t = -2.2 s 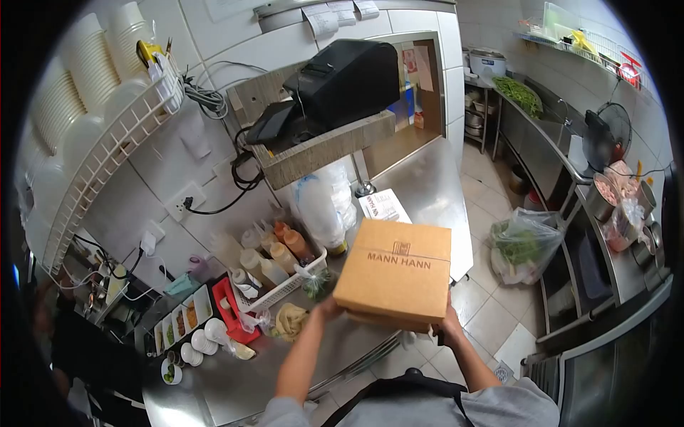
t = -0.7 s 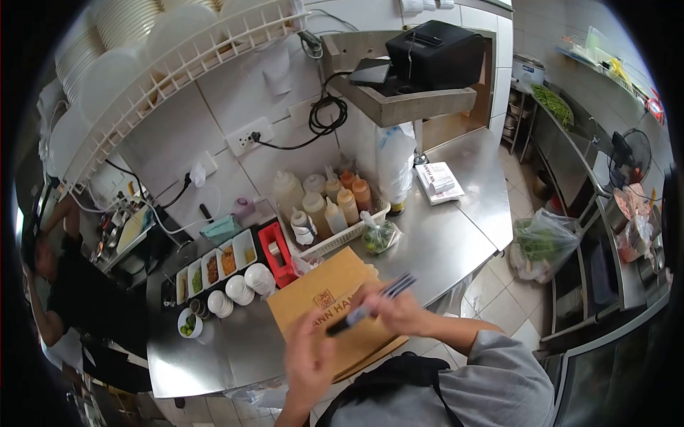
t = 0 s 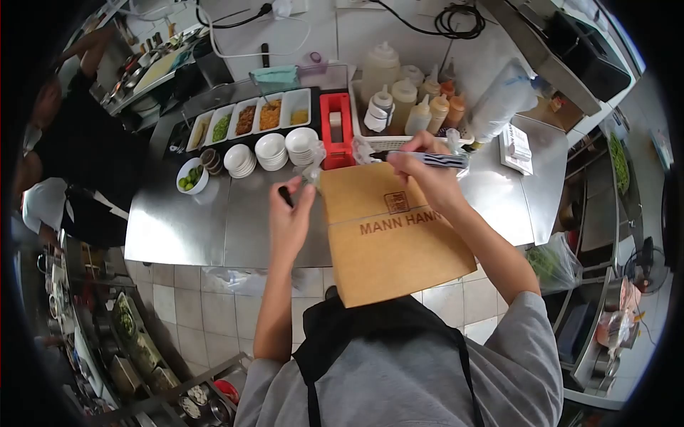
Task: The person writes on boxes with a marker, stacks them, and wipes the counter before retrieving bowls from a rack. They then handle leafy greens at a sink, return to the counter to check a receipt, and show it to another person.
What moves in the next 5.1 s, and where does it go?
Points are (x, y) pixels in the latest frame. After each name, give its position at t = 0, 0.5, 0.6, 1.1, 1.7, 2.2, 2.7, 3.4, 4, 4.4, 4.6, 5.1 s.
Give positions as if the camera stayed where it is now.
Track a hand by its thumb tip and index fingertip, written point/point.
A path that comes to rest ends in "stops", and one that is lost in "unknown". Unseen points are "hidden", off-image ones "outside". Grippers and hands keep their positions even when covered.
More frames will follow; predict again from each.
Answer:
black and grey marker: (421, 159) (390, 169) (390, 169) (387, 172) (397, 171) (401, 170) (404, 167) (416, 169) (424, 167) stops
black marker cap: (285, 195) (302, 194) stops
left hand: (308, 186)/(295, 188) (328, 188)/(310, 189) stops
right hand: (393, 159)/(405, 157) (363, 171)/(379, 171) (361, 171)/(377, 173) (357, 180)/(373, 185) (369, 170)/(382, 180) (372, 170)/(385, 179) (379, 165)/(391, 176) (393, 167)/(400, 174) (395, 165)/(399, 169) (394, 174)/(406, 174) (393, 173)/(406, 176) (397, 167)/(412, 174)

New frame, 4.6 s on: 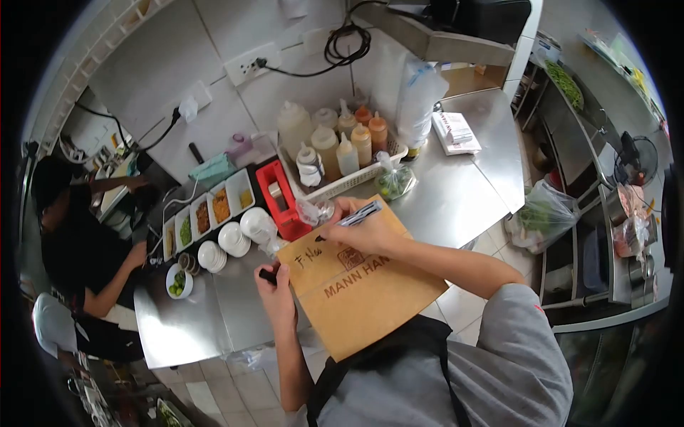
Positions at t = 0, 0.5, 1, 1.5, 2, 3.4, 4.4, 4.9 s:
brown Mann Hann takeout box: (360, 281) (361, 283) (357, 282) (342, 286) (338, 287) (322, 286) (332, 287) (345, 289)
left hand: (283, 268)/(274, 270) (283, 268)/(272, 270) (280, 269)/(271, 269) (274, 269)/(270, 272) stops
right hand: (326, 233)/(339, 229) (326, 227)/(342, 227) (329, 228)/(341, 225) (345, 237)/(343, 226) (342, 236)/(340, 226) (351, 237)/(343, 228) (339, 244)/(336, 233) (340, 236)/(338, 229)

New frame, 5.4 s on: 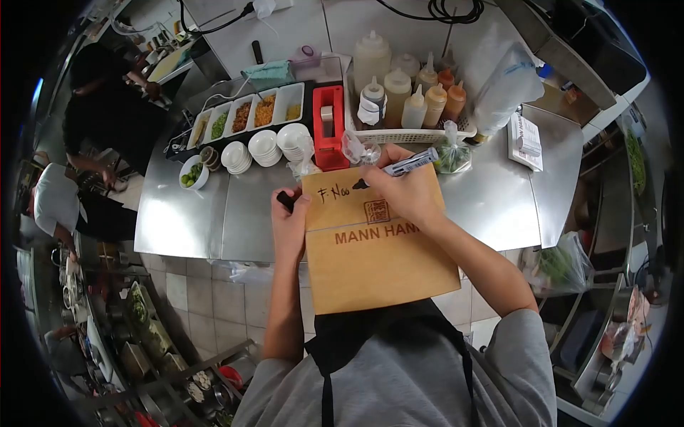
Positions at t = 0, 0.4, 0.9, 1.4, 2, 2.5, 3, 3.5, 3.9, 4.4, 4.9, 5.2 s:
black and grey marker: (400, 168) (391, 173) (408, 160) (406, 168) (408, 171) (406, 174) (417, 171) (424, 168) (421, 169) (430, 159) (423, 165) (423, 163)
right hand: (364, 173)/(382, 179) (360, 173)/(375, 182) (374, 161)/(386, 167) (376, 172)/(391, 171) (379, 167)/(394, 175) (377, 174)/(396, 179) (388, 169)/(406, 178) (400, 165)/(414, 174) (397, 174)/(411, 179) (401, 154)/(411, 168) (400, 163)/(409, 175) (404, 162)/(410, 171)

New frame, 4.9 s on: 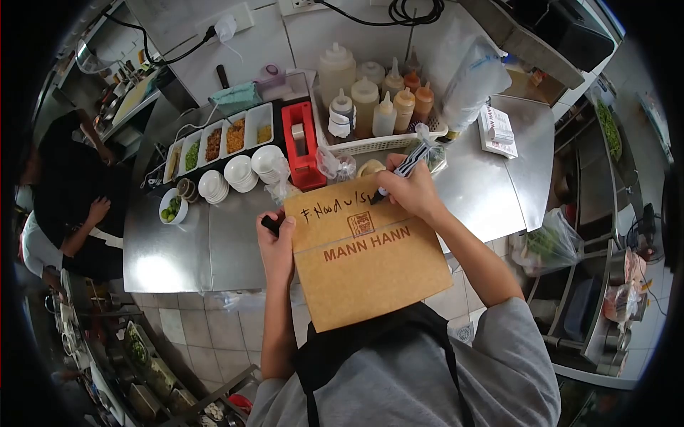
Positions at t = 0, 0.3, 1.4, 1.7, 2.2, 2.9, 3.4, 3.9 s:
brown Mann Hann takeout box: (370, 251) (369, 250) (250, 262) (251, 261) (240, 259) stops
black and grey marker: (401, 173) (400, 172) (347, 191) (347, 191) (357, 187) (354, 195) (358, 194) (362, 190)
black marker cap: (270, 224) (271, 224) (184, 259) (184, 253) (286, 239) stops
left hand: (289, 220)/(277, 217) (289, 219)/(277, 217) (193, 252)/(193, 256) (195, 248)/(189, 250) (311, 239)/(291, 231) (314, 240)/(293, 233) stops
right hand: (378, 175)/(388, 185) (382, 173)/(388, 181) (318, 192)/(334, 195) (318, 196)/(333, 200) (329, 185)/(344, 190) (327, 195)/(342, 198) (329, 194)/(343, 199) (341, 191)/(355, 197)

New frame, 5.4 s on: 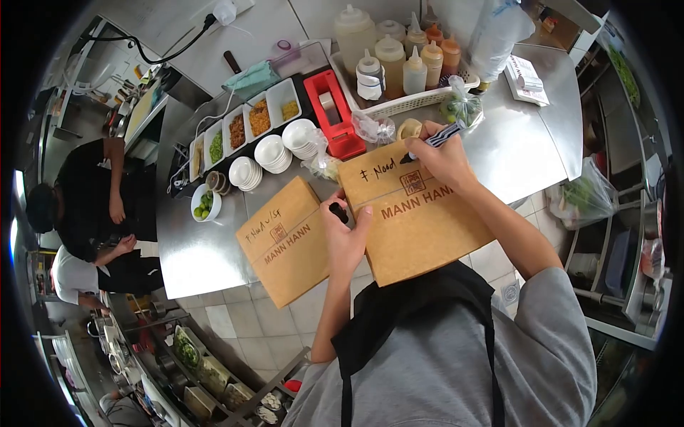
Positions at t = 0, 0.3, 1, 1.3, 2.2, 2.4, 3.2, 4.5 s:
brown Mann Hann takeout box: (417, 209) (416, 208) (418, 210) (418, 208) (297, 239) (277, 254) stops
black and grey marker: (434, 141) (435, 140) (451, 135) (453, 135) (413, 145) (399, 164) (399, 163) (417, 152)
black marker cap: (339, 212) (338, 212) (339, 213) (339, 212) (233, 281) (227, 291) (226, 283) (375, 252)
left hand: (363, 209)/(344, 205) (368, 210)/(344, 206) (367, 209)/(345, 205) (365, 210)/(344, 205) (254, 277)/(237, 271) (241, 287)/(229, 283) (241, 281)/(232, 276) (391, 259)/(380, 249)
right hand: (411, 141)/(419, 151) (415, 143)/(425, 150) (431, 136)/(438, 147) (432, 135)/(443, 145) (387, 134)/(396, 143) (370, 169)/(386, 171) (379, 169)/(393, 173) (398, 155)/(409, 160)

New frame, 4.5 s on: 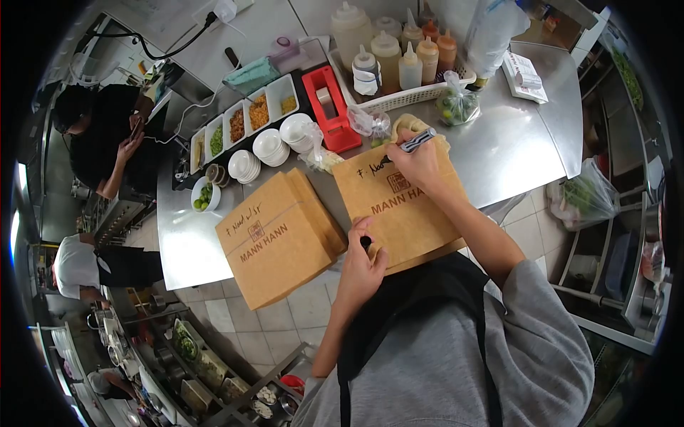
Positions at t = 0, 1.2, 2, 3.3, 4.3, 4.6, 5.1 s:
brown Mann Hann takeout box: (400, 205) (403, 200) (403, 199) (259, 226) stops
black and grey marker: (409, 144) (436, 137) (442, 137) (403, 171) (401, 170) (410, 166) (416, 164)
black marker cap: (366, 242) (364, 242) (365, 242) hidden (373, 227) stops
left hand: (382, 249)/(370, 239) (380, 251)/(369, 239) (380, 251)/(371, 232) (351, 252)/(342, 241) (377, 241)/(365, 213) stops
right hand: (390, 147)/(401, 153) (416, 138)/(424, 146) (422, 139)/(430, 146) (377, 175)/(390, 178) (380, 172)/(393, 174) (388, 169)/(399, 173) (397, 164)/(407, 168)

